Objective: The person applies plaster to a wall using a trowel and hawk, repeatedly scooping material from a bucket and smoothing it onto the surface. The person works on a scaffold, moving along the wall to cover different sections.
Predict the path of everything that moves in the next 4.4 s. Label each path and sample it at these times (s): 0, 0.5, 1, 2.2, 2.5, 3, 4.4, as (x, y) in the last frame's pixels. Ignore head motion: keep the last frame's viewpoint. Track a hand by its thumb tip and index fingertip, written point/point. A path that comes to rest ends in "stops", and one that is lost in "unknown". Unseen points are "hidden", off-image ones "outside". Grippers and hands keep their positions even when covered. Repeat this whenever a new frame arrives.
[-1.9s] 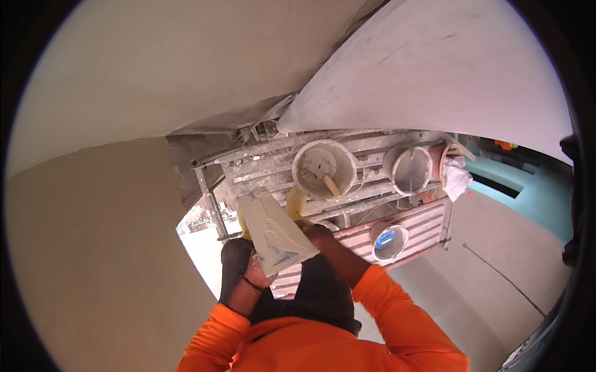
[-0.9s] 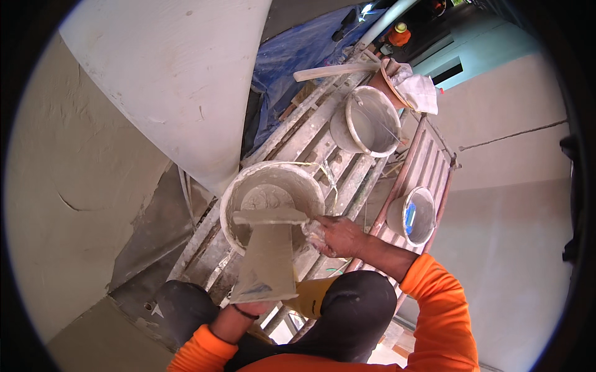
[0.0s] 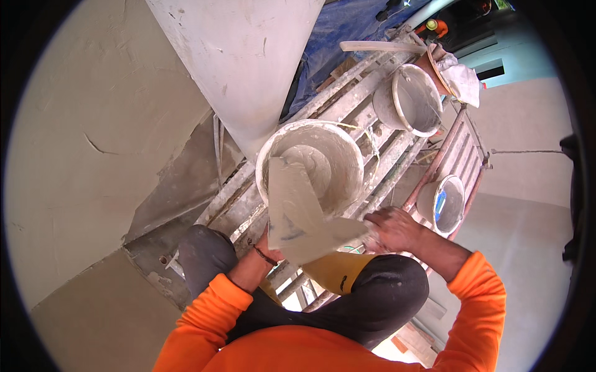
large rectangular plastering float: (294, 209) (296, 212) (228, 236) (256, 187) (270, 190) (276, 192) (274, 184)
small wooden-handled scooping trowel: (331, 237) (316, 234) (329, 191) (314, 196) (340, 169) (346, 180) (302, 211)
white plaster-coated bucket: (309, 170) (309, 170) (309, 170) (324, 176) (332, 188) (337, 191) (310, 168)
left hand: (282, 208)/(303, 206) (286, 213)/(305, 210) (221, 241)/(237, 230) (252, 185)/(271, 173) (260, 189)/(279, 179) (269, 194)/(288, 188) (271, 204)/(275, 190)
right hand: (367, 240)/(365, 225) (354, 239)/(350, 221) (336, 172)/(336, 167) (334, 200)/(331, 194) (348, 185)/(344, 172) (356, 203)/(362, 195) (293, 265)/(306, 250)

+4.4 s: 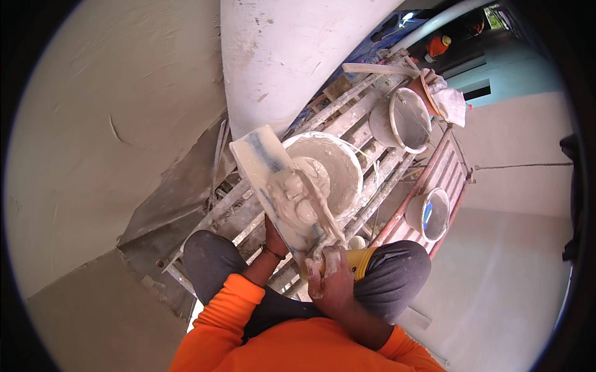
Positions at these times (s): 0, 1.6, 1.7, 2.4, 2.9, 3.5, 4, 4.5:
large rectangular plastering float: (282, 191) (192, 203) (191, 201) (171, 177) (136, 165) hidden (123, 178) (176, 196)
small wooden-handled scooping trowel: (319, 212) (312, 200) stops
left hand: (280, 209)/(282, 197) (213, 210)/(202, 205) (212, 206)/(200, 203) (184, 179)/(174, 173) (145, 163)/(140, 158) unknown
right hand: (311, 260)/(322, 247) (230, 201)/(226, 189) (227, 201)/(222, 192) (228, 227)/(222, 218) (190, 186)/(175, 171) (61, 105)/(33, 104) unknown

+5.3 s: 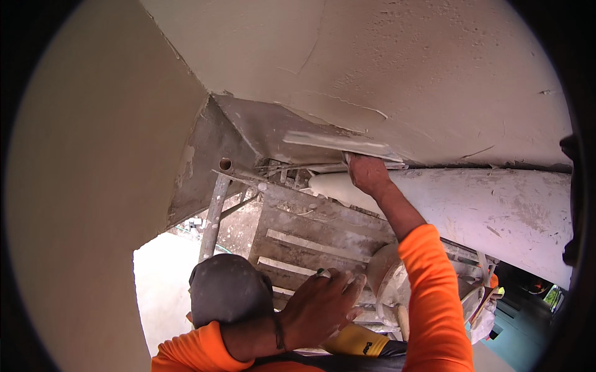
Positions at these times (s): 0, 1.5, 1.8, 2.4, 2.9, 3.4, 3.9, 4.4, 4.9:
large rectangular plastering float: (345, 149) outside hidden hidden hidden hidden (404, 168) (400, 144) (495, 104)
left hand: (356, 312)/(360, 277) outside/(269, 346) outside outside outside outside outside outside outside
right hand: (348, 160)/(353, 154) (466, 15)/(468, 9) unknown

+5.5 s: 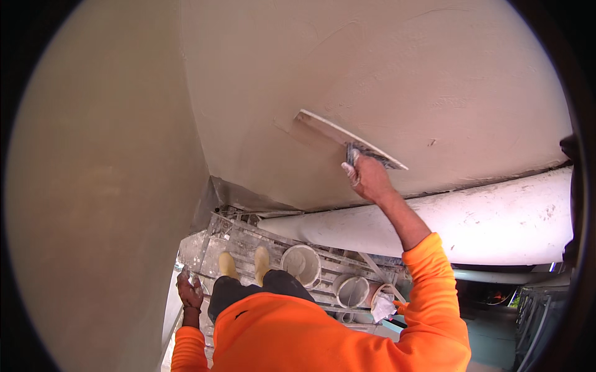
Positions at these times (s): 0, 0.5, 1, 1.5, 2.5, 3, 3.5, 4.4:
large rectangular plastering float: (352, 141) (319, 150) (337, 158) (323, 161) (477, 21) (506, 52) (315, 196) (282, 142)
left hand: (195, 278)/(186, 267) (187, 289)/(180, 280) (189, 297)/(182, 289) (178, 297)/(179, 291) (181, 262)/(182, 257) (178, 258)/(179, 253) (179, 289)/(181, 285) (182, 321)/(180, 317)
right hand: (345, 165)/(356, 161) (314, 174)/(329, 179) (332, 178)/(345, 178) (320, 176)/(327, 173) (461, 47)/(468, 71) (489, 56)/(477, 73) (311, 207)/(319, 203) (272, 160)/(282, 156)

